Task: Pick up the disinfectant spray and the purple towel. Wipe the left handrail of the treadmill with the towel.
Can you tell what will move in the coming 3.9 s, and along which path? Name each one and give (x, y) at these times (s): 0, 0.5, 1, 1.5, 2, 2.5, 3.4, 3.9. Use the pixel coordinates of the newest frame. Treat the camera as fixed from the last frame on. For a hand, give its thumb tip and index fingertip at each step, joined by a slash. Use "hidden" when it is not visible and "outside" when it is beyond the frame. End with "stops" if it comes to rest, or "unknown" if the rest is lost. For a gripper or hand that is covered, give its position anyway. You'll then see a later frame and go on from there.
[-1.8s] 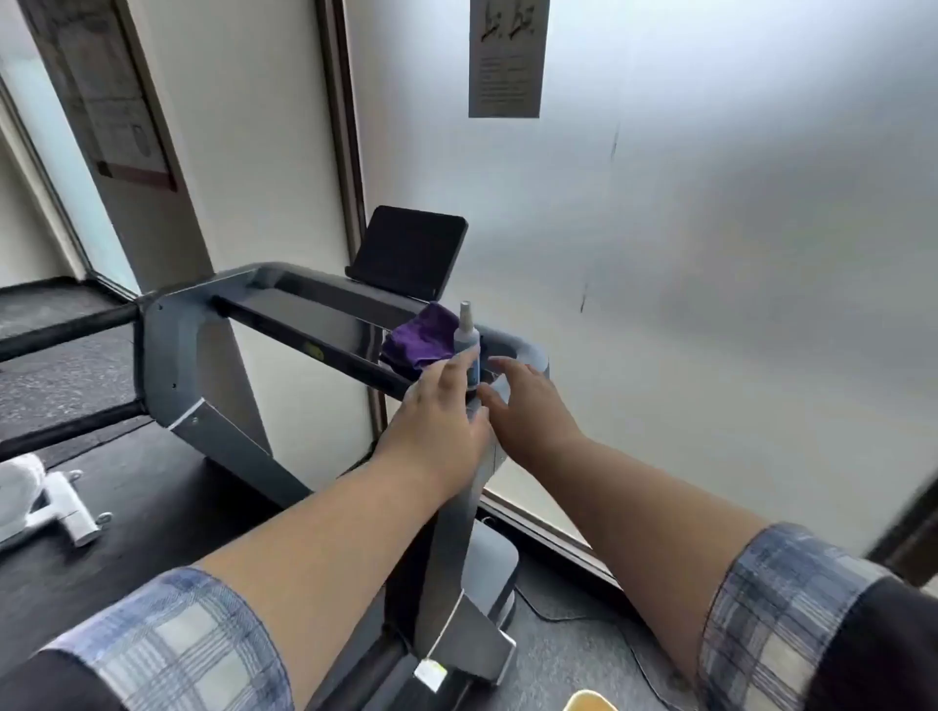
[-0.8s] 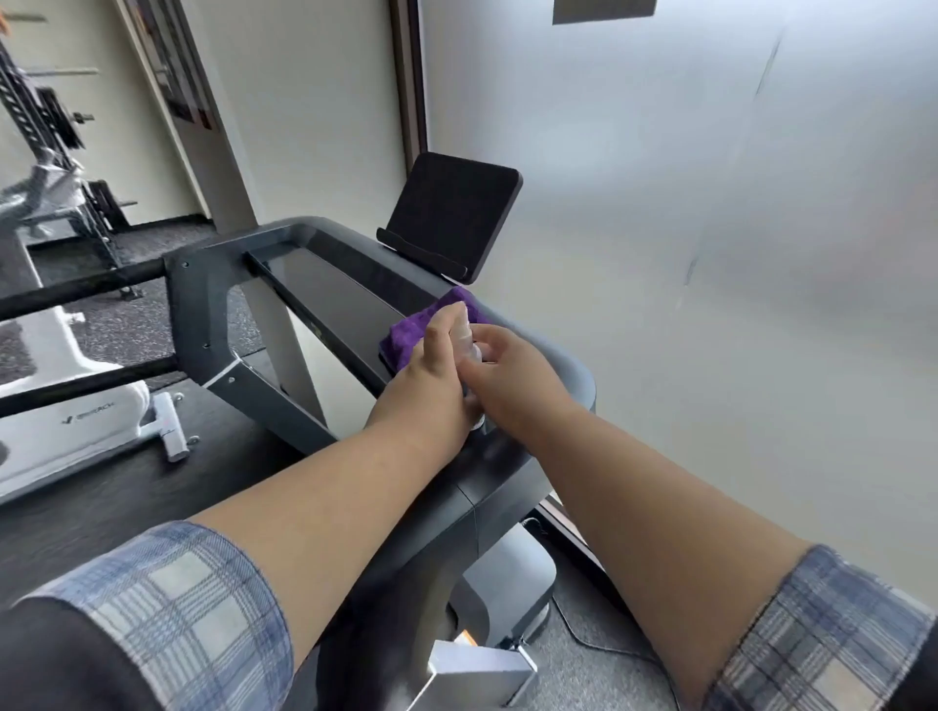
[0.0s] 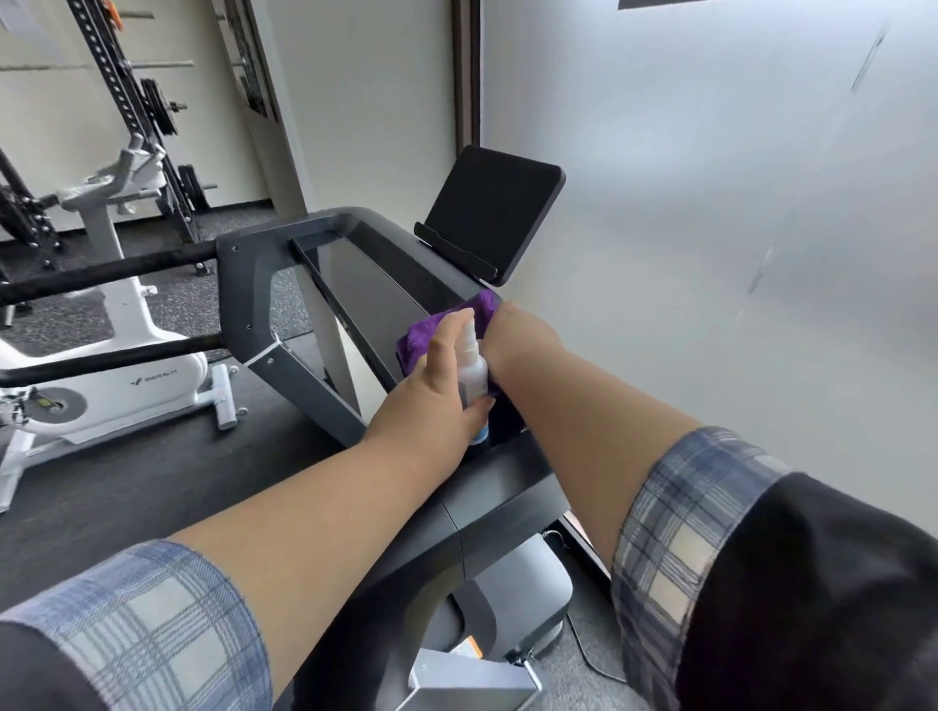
small white spray bottle: (472, 380) (367, 368) (187, 457) outside hidden outside outside outside
purple towel: (447, 330) (435, 349) (280, 415) (105, 561) outside (163, 597) (160, 675) (94, 705)
left hand: (489, 392)/(461, 311) (384, 372)/(345, 285) (218, 464)/(188, 364) outside unknown
right hand: (485, 345)/(499, 343) (437, 336)/(435, 334) (254, 389)/(249, 392) (2, 541)/outside outside outside outside/(11, 670) outside

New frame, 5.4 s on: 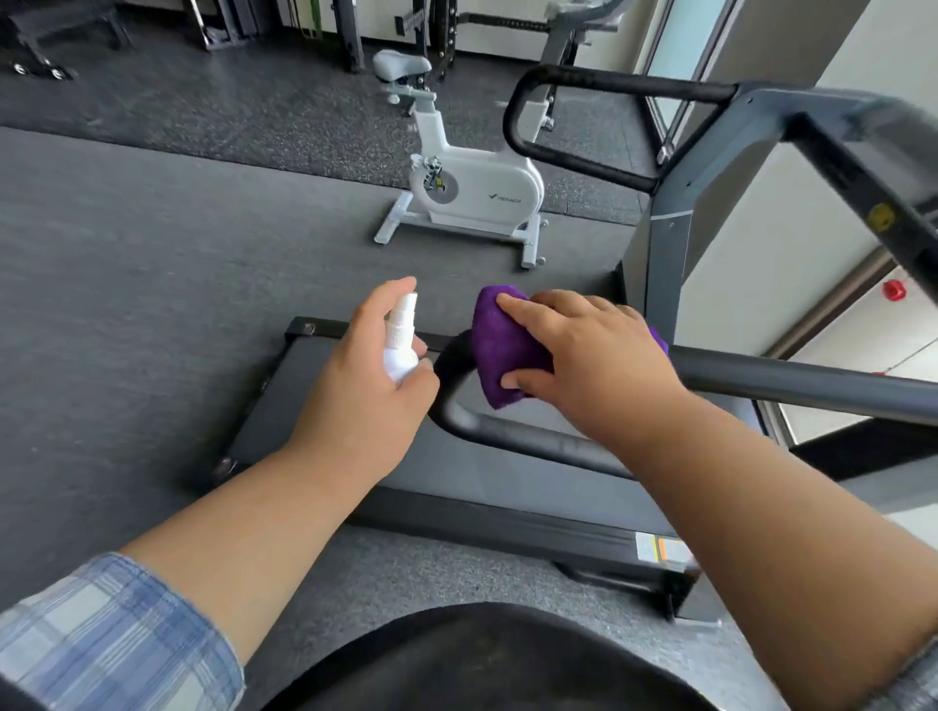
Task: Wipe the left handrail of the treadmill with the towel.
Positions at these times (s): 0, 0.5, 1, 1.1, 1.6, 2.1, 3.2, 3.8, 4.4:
small white spray bottle: (399, 362) (374, 380) (384, 376) (381, 380) (430, 378) (642, 418) (894, 525) (648, 460) (453, 421)
purple towel: (535, 343) (519, 343) (552, 344) (581, 348) (625, 358) (733, 376) (868, 394) (694, 372) (539, 336)
left hand: (423, 368)/(420, 287) (396, 383)/(390, 307) (407, 381)/(407, 305) (404, 385)/(402, 307) (460, 391)/(460, 301) (652, 423)/(706, 341) (871, 509)/outside (662, 447)/(673, 370) (487, 431)/(481, 344)
right hand: (505, 374)/(506, 290) (415, 377)/(427, 352) (515, 377)/(532, 300) (541, 383)/(565, 305) (463, 346)/(504, 299) (658, 407)/(700, 305) (818, 419)/(826, 334) (642, 403)/(653, 296) (454, 357)/(457, 323)

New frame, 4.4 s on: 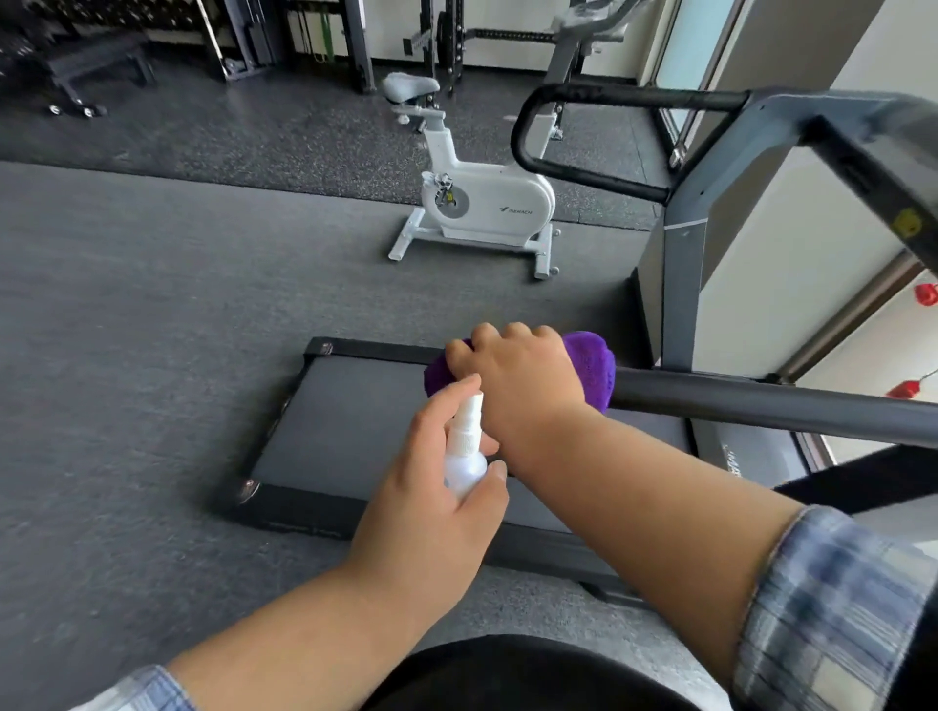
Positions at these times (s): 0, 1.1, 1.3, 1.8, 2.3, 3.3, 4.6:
small white spray bottle: (463, 469) (605, 484) (737, 504) (923, 555) outside (631, 493) (314, 500)
purple towel: (550, 369) (627, 378) (734, 400) (924, 428) (850, 417) (671, 394) (524, 373)
left hand: (499, 476)/(488, 391) (629, 486)/(657, 410) (746, 510)/(811, 434) (915, 560)/outside outside (657, 492)/(665, 404) (364, 484)/(302, 406)
right hand: (464, 394)/(466, 357) (584, 405)/(594, 340) (690, 428)/(711, 351) (872, 462)/(896, 369) (819, 460)/(843, 341) (618, 427)/(634, 334) (428, 414)/(449, 395)

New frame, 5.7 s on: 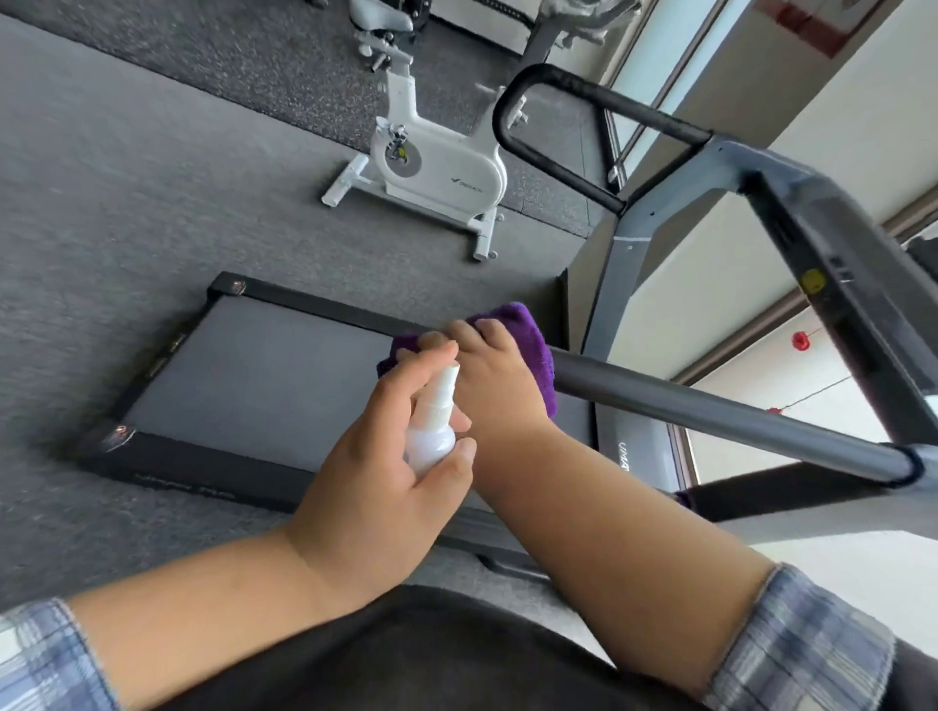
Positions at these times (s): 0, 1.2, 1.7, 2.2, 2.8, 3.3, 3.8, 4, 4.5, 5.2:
small white spray bottle: (428, 447) (787, 514) (893, 520) outside (868, 470) (843, 465) (707, 439) (682, 431) (530, 388) (640, 422)
purple towel: (506, 356) (794, 446) (808, 442) (803, 526) (934, 603) outside (863, 600) (840, 592) (759, 564) (826, 519)
left hand: (467, 448)/(459, 353) (779, 526)/(859, 468) (869, 512)/outside (913, 473)/outside (865, 474)/(922, 428) (836, 464)/(891, 421) (715, 431)/(733, 387) (688, 423)/(716, 366) (539, 384)/(552, 329) (658, 413)/(698, 360)
right hand: (419, 407)/(423, 383) (801, 429)/(793, 393) (753, 465)/(802, 400) (769, 548)/(781, 492) outside/(930, 548) outside (909, 578)/(853, 530) (876, 566)/(835, 520) (804, 540)/(757, 490) (882, 511)/(813, 461)

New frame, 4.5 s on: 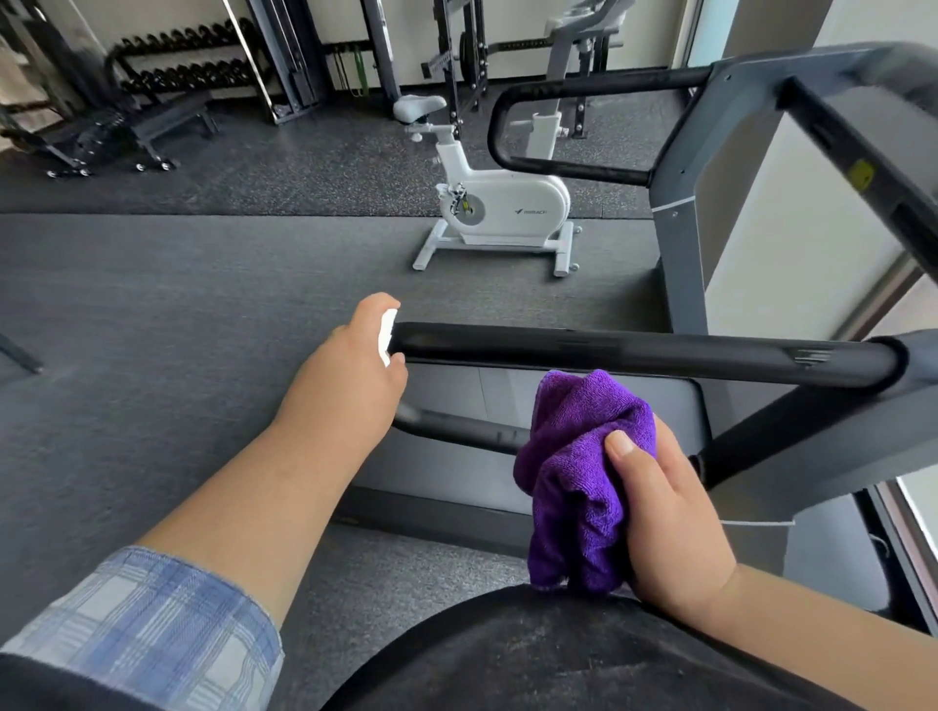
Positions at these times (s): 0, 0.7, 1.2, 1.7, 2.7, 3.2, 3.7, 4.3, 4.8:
small white spray bottle: (384, 355) (451, 359) (644, 374) (652, 414) (518, 477) (637, 484) (666, 493) (584, 474) (518, 441)
purple towel: (583, 474) (653, 418) (805, 344) (674, 351) (714, 355) (683, 355) (638, 352) (694, 360) (580, 348)
left hand: (394, 350)/(390, 304) (485, 351)/(489, 294) (683, 376)/(695, 303) (680, 411)/(699, 336) (557, 485)/(550, 407) (674, 499)/(685, 415) (703, 507)/(714, 422) (624, 479)/(606, 398) (559, 443)/(550, 363)
right hand: (615, 441)/(590, 404) (679, 394)/(661, 365) (764, 347)/(795, 280) (627, 390)/(649, 302) (694, 380)/(732, 306) (684, 411)/(711, 308) (653, 406)/(662, 314) (644, 403)/(637, 284) (569, 394)/(553, 290)

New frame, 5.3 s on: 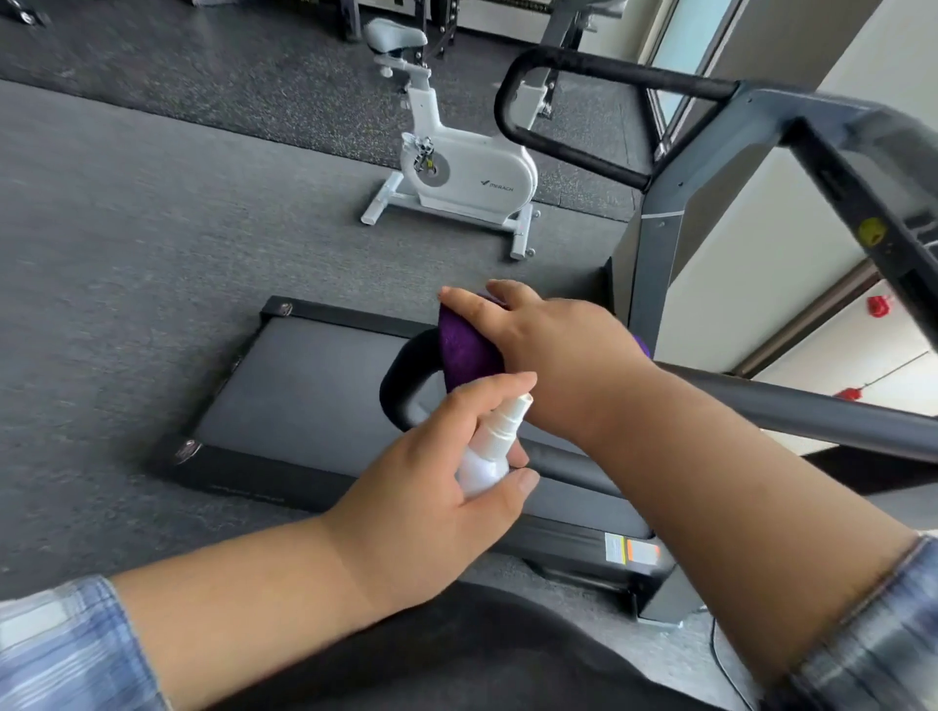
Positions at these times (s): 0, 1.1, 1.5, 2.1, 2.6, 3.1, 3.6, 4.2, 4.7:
small white spray bottle: (479, 471) (235, 474) (221, 461) (354, 461) (556, 495) (723, 515) (801, 509) (599, 512) (436, 521)
purple towel: (491, 346) (398, 365) (461, 340) (456, 337) (470, 343) (679, 396) (837, 431) (655, 387) (456, 349)
left hand: (529, 472)/(536, 378) (294, 465)/(274, 366) (276, 459)/(253, 367) (410, 461)/(372, 353) (591, 493)/(585, 393) (744, 527)/(769, 431) (811, 523)/(851, 429) (632, 511)/(646, 418) (487, 525)/(496, 431)
right hand: (486, 363)/(446, 278) (373, 397)/(365, 352) (383, 402)/(403, 374) (353, 360)/(358, 370) (483, 373)/(470, 291) (680, 435)/(666, 323) (829, 468)/(817, 353) (607, 417)/(623, 308) (449, 389)/(455, 282)

